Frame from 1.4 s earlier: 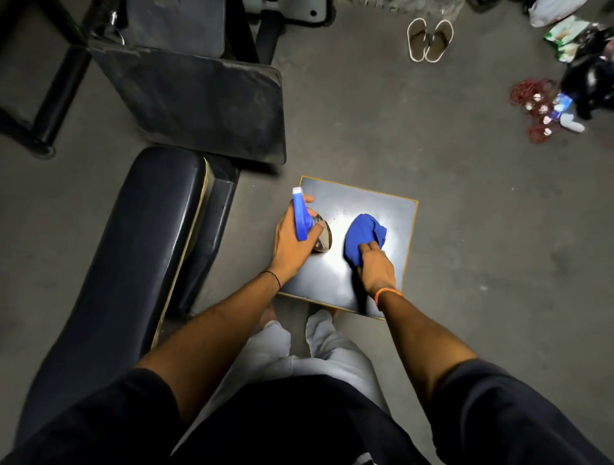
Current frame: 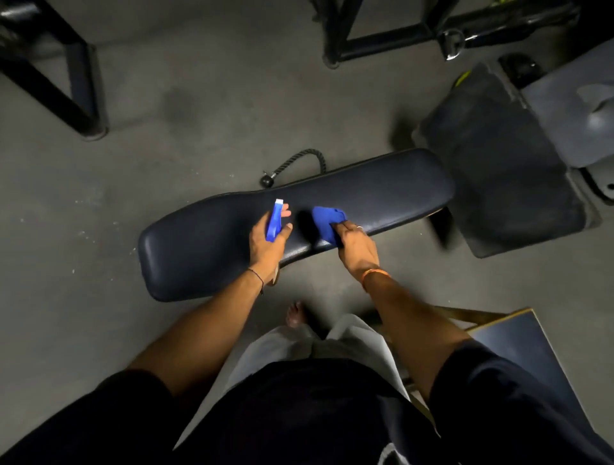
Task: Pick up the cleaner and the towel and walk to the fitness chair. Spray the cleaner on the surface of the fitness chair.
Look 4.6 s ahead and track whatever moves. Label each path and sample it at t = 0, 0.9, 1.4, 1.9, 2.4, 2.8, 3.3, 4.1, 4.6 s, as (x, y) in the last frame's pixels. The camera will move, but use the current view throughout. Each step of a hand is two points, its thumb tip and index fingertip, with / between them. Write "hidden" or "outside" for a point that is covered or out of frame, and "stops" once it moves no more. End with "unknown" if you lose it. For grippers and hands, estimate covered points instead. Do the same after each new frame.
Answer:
spray bottle with blue trigger head: (274, 233) (292, 220) (294, 237) (294, 270) (277, 306) (266, 308) (280, 278) (262, 319) (227, 311)
folded blue towel: (328, 223) (323, 192) (322, 192) (322, 193) (318, 200) stops
left hand: (289, 228)/(287, 213) (307, 205)/(304, 211) (305, 219)/(302, 227) (305, 257)/(302, 262) (281, 279)/(283, 292) (268, 281)/(270, 289) (285, 261)/(286, 269) (262, 297)/(266, 305) (214, 291)/(219, 296)
right hand: (347, 247)/(336, 228) (326, 229)/(316, 214) (326, 214)/(314, 202) (314, 214)/(306, 207) (311, 231)/(301, 222) (299, 233)/(291, 213) (304, 221)/(304, 200) (267, 235)/(259, 218) (264, 233)/(258, 216)

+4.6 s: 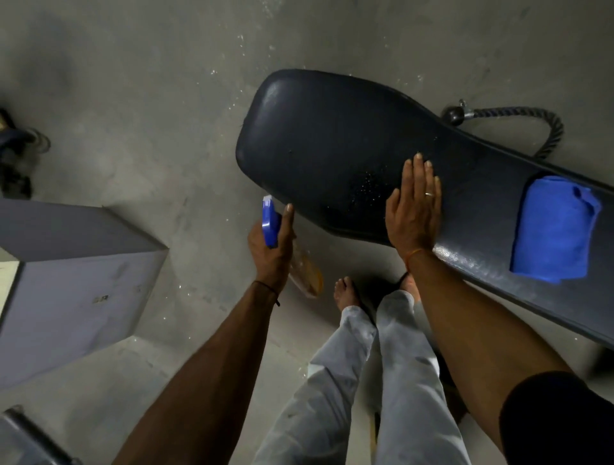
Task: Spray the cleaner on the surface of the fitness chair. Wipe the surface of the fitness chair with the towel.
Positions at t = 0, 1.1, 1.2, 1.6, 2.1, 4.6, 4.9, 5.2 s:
spray bottle with blue trigger head: (283, 247) (317, 241) (310, 243) (285, 259) (296, 249) outside outside outside
left hand: (288, 213)/(289, 222) (333, 208)/(330, 220) (324, 209)/(323, 220) (291, 223)/(293, 230) (302, 219)/(305, 226) (576, 304)/(600, 228) (556, 288)/(579, 230) (545, 270)/(567, 224)
right hand: (401, 190)/(415, 162) (403, 190)/(415, 166) (403, 190)/(415, 166) (404, 191)/(416, 166) (404, 190)/(416, 166) (576, 311)/(597, 297) outside outside

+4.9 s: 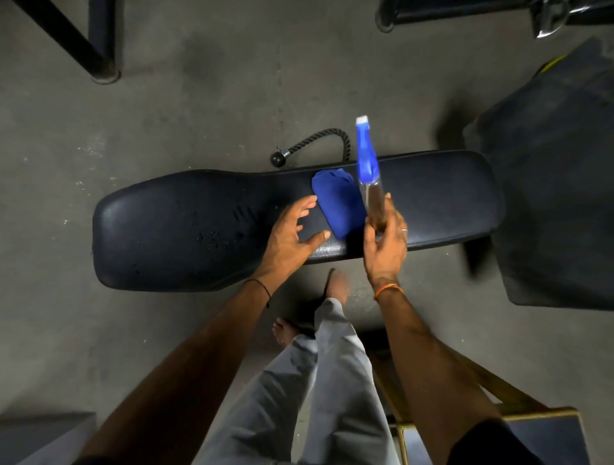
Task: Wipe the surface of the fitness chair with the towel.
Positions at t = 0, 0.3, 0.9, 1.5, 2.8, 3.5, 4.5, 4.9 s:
spray bottle with blue trigger head: (371, 183) (399, 165) (414, 197) (424, 204) stops
folded blue towel: (339, 202) (339, 202) (341, 201) (311, 216) (261, 191) (256, 213) (261, 197) (259, 212)
left hand: (327, 237)/(314, 199) (326, 229)/(318, 198) (353, 214)/(338, 183) (315, 231)/(310, 203) (278, 186)/(267, 167) (276, 212)/(261, 189) (196, 220)/(174, 200) (195, 221)/(173, 201)
right hand: (369, 223)/(388, 199) (378, 200)/(394, 188) (375, 214)/(385, 214) (355, 243)/(355, 238) (309, 192)/(309, 173) (306, 191)/(308, 173) (244, 188)/(255, 165) (243, 213)/(246, 187)

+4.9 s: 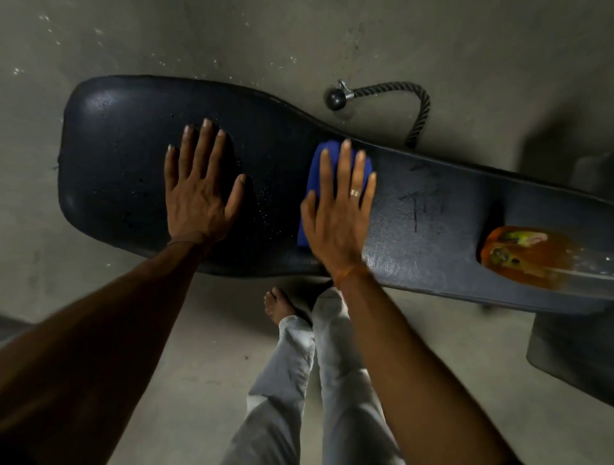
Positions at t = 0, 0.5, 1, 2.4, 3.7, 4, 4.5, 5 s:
folded blue towel: (334, 195) (329, 174) (324, 150) (272, 160) (187, 196) (215, 124) (194, 115) (165, 112)
left hand: (239, 177)/(214, 133) (238, 177)/(213, 133) (234, 174)/(213, 132) (166, 165)/(145, 122) (134, 160)/(118, 117) (127, 157)/(105, 116) (119, 154)/(97, 114) (99, 163)/(74, 124)
right hand: (316, 191)/(334, 153) (308, 173)/(325, 135) (305, 149)/(322, 112) (249, 161)/(268, 122) (164, 205)/(169, 160) (198, 123)/(214, 81) (173, 114)/(185, 69) (141, 110)/(148, 63)

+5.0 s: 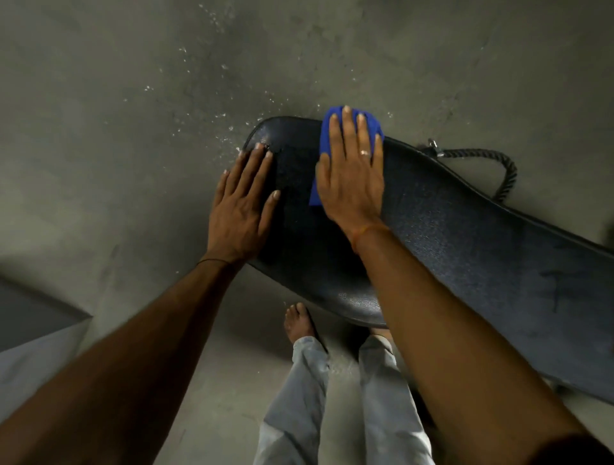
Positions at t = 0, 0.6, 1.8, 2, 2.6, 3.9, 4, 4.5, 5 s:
folded blue towel: (345, 157) (309, 160) (285, 157) (278, 206) (255, 217) (279, 200) (274, 159) (289, 178) (341, 182)
left hand: (274, 191)/(262, 154) (259, 191)/(246, 157) (303, 155)/(279, 118) (297, 213)/(272, 171) (258, 202)/(226, 176) (294, 203)/(268, 161) (286, 154)/(253, 121) (310, 182)/(286, 139) (362, 192)/(351, 145)
right hand: (328, 153)/(343, 114) (289, 161)/(299, 120) (346, 206)/(346, 167) (346, 208)/(346, 168) (348, 205)/(346, 169) (369, 199)/(378, 163) (373, 198)/(384, 163) (386, 198)/(388, 168) (423, 238)/(436, 209)

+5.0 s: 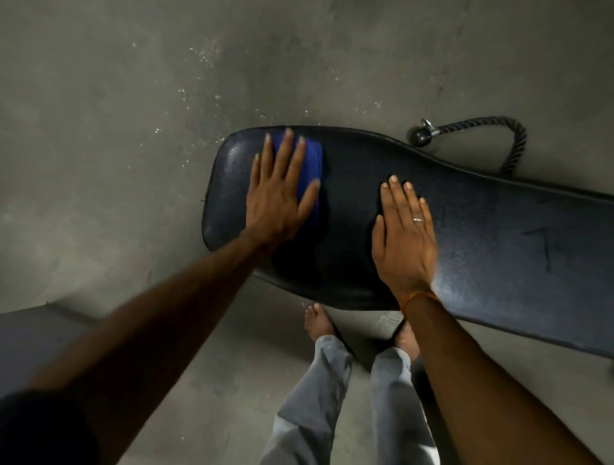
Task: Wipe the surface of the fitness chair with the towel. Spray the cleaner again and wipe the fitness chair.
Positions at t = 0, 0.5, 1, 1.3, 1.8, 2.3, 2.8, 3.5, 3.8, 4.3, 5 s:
spray bottle with blue trigger head: hidden outside outside outside outside outside outside outside outside (547, 316) (489, 346)
folded blue towel: (296, 177) (334, 182) (374, 215) (394, 209) (441, 194) (437, 251) (469, 220) (442, 242) (440, 247) (433, 246) (422, 247)
left hand: (317, 183)/(299, 142) (354, 185)/(336, 143) (395, 224)/(380, 181) (415, 222)/(398, 179) (466, 198)/(448, 157) (457, 266)/(449, 220) (498, 221)/(481, 179) (465, 250)/(456, 203) (480, 248)/(478, 185) (465, 254)/(464, 196) (454, 260)/(466, 188)
right hand: (384, 216)/(393, 185) (402, 215)/(413, 185) (423, 227)/(432, 195) (445, 227)/(455, 194) (511, 238)/(518, 206) (515, 247)/(514, 221) (590, 318)/(574, 292) outside outside outside (594, 369)/(565, 384)

